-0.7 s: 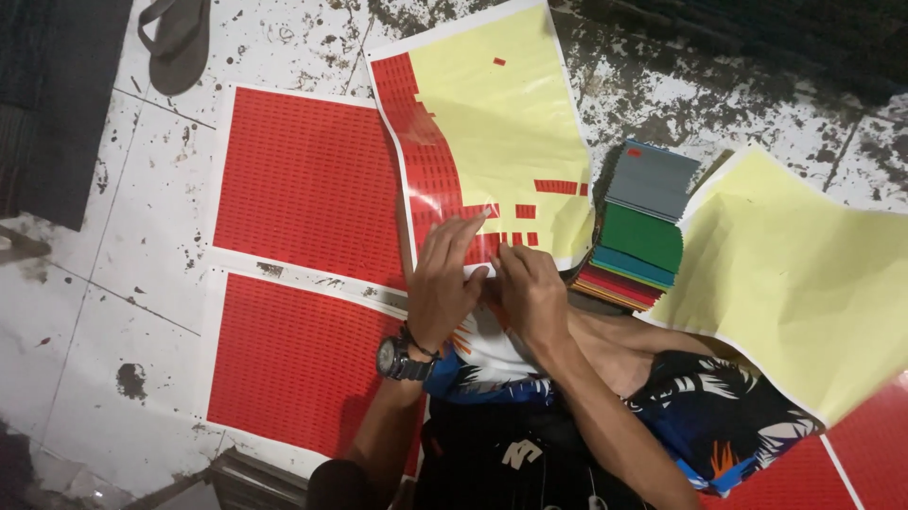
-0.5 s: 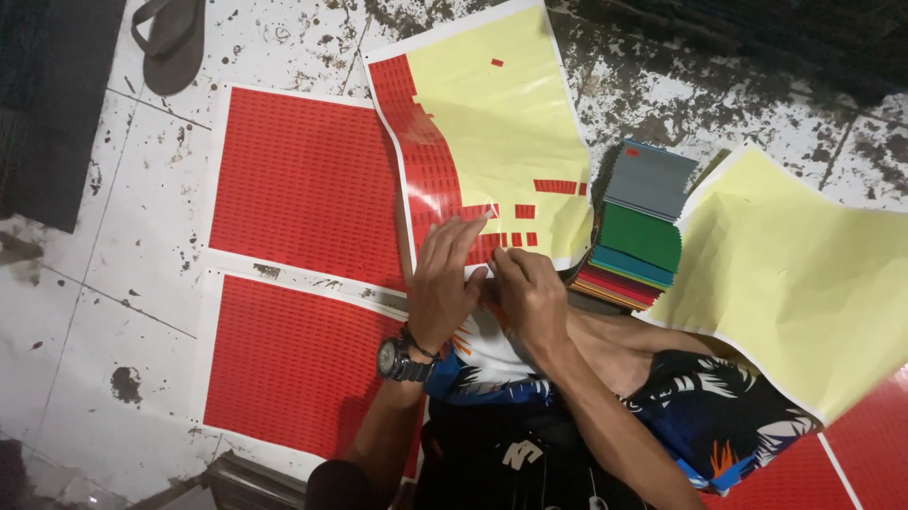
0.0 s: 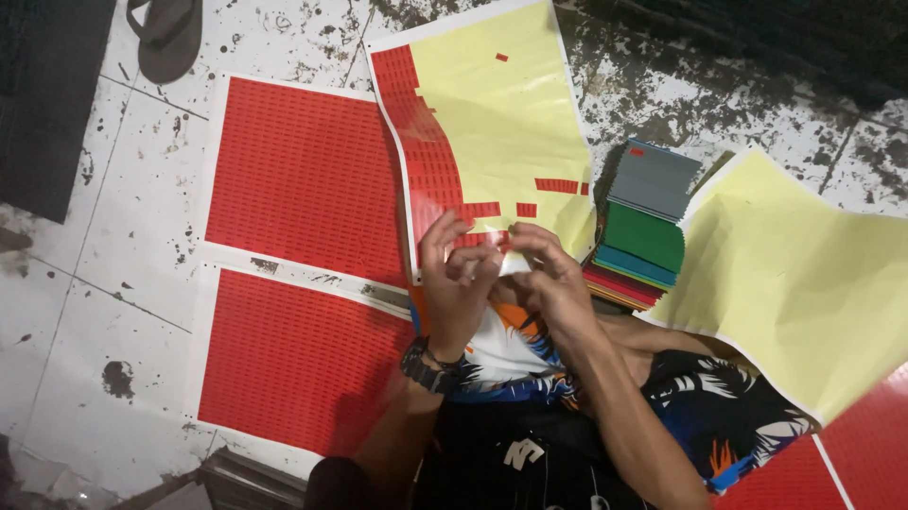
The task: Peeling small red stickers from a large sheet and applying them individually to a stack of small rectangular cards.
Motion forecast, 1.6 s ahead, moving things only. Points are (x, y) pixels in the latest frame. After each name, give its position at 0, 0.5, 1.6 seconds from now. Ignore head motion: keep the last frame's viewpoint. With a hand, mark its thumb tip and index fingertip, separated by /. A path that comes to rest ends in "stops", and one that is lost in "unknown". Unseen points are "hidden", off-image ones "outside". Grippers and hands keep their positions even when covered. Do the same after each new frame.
left hand: (496, 257)/(448, 214) (479, 247)/(469, 211) (498, 246)/(456, 203)
right hand: (514, 281)/(508, 249) (498, 263)/(515, 233) (527, 267)/(528, 223)

